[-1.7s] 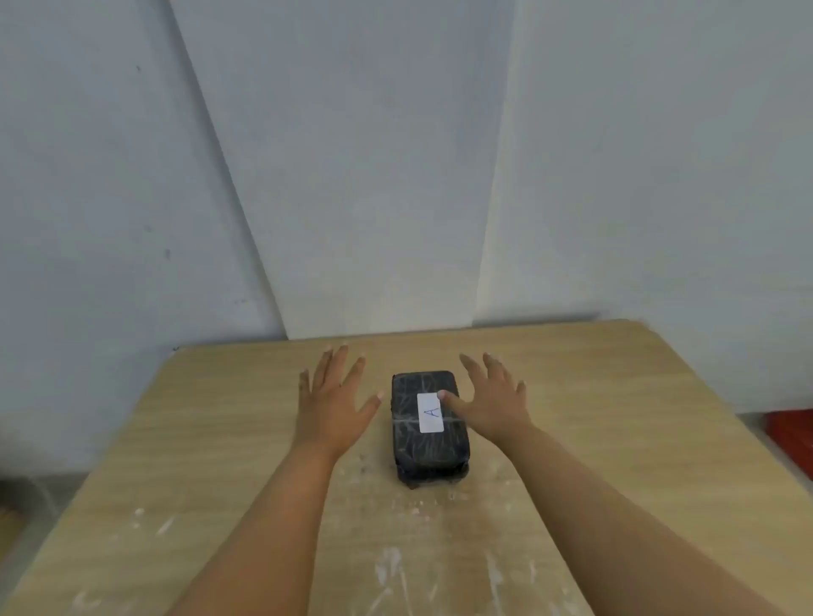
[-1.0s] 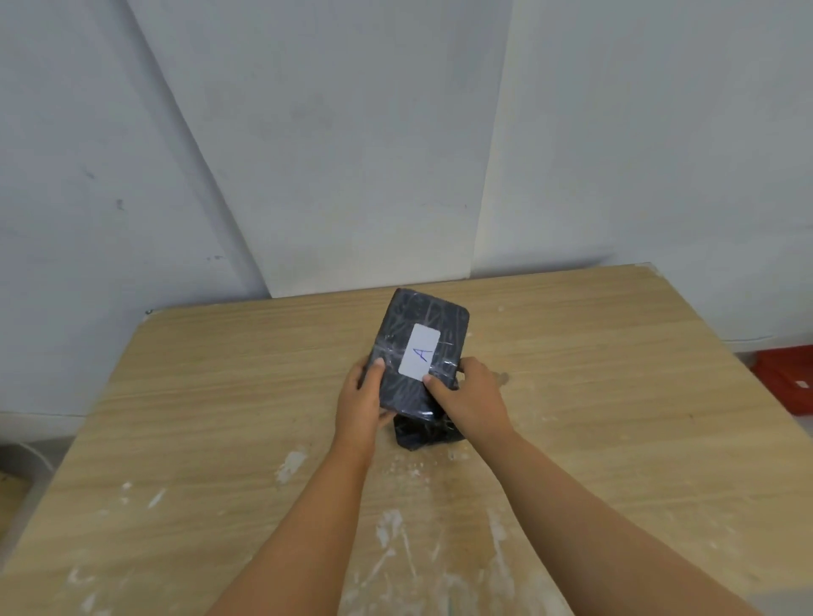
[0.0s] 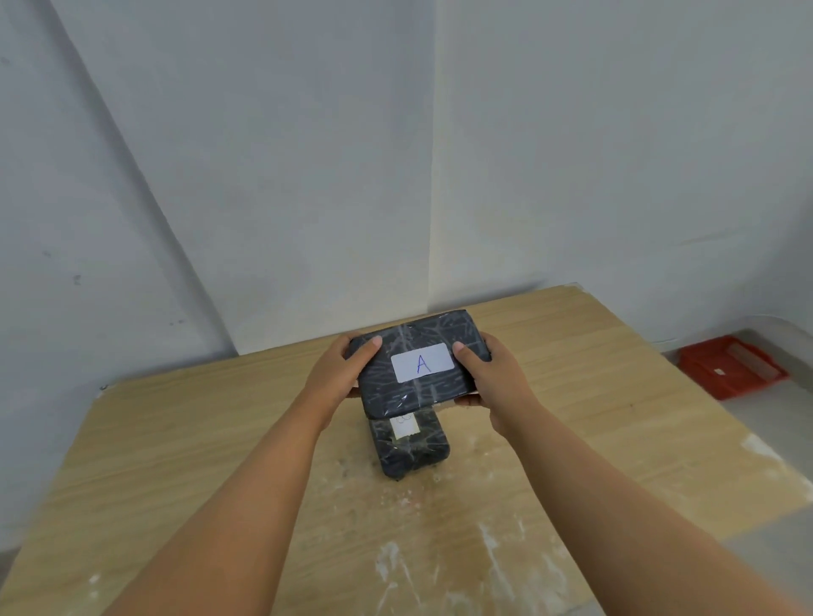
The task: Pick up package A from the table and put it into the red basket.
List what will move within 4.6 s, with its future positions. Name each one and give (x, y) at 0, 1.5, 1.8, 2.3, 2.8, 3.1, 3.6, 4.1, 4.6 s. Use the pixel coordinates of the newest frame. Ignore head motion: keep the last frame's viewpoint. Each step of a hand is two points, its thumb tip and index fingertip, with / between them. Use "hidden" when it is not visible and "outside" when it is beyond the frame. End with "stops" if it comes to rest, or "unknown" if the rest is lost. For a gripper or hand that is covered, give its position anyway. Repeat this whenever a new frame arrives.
black wrapped package labeled A: (420, 363) outside outside outside outside outside outside (775, 317) (724, 356)
left hand: (380, 336)/(374, 336) outside outside outside outside outside outside (765, 322)/(750, 319) (722, 362)/(708, 358)
right hand: (459, 343)/(461, 337) outside outside outside outside outside outside (784, 310)/(778, 311) (732, 352)/(727, 355)

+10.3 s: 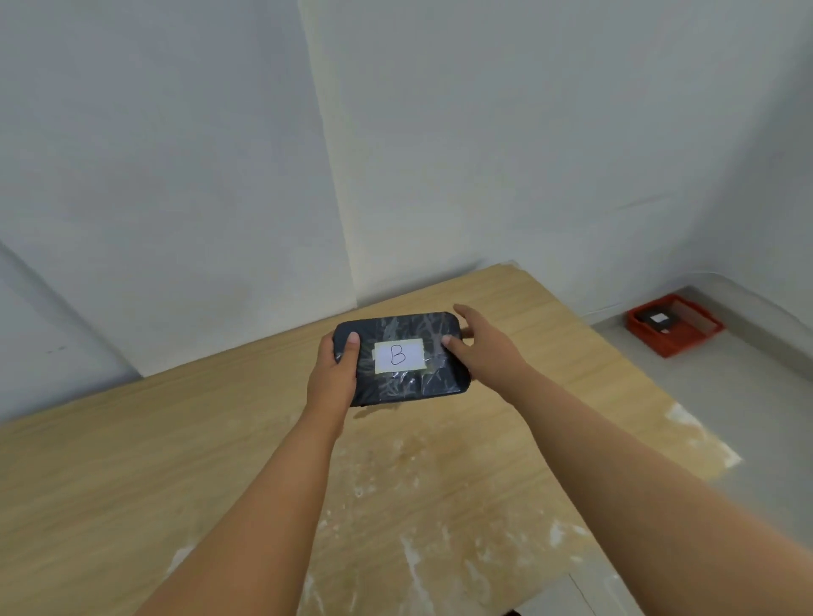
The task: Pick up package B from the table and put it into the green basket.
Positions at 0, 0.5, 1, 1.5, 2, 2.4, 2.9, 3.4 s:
black wrapped package labeled B: (400, 358) (604, 348) (791, 342) (768, 284) (729, 230) (686, 237) (634, 288) (580, 349)
left hand: (355, 331)/(354, 332) (567, 315)/(554, 321) (746, 318)/(717, 308) (707, 286)/(690, 278) (679, 247)/(663, 243) (667, 237)/(663, 248) (621, 292)/(617, 290) (573, 353)/(564, 356)
right hand: (445, 336)/(453, 305) (657, 340)/(658, 324) outside (810, 269)/(801, 264) (755, 214)/(745, 211) (700, 222)/(690, 221) (653, 272)/(644, 273) (607, 343)/(599, 337)

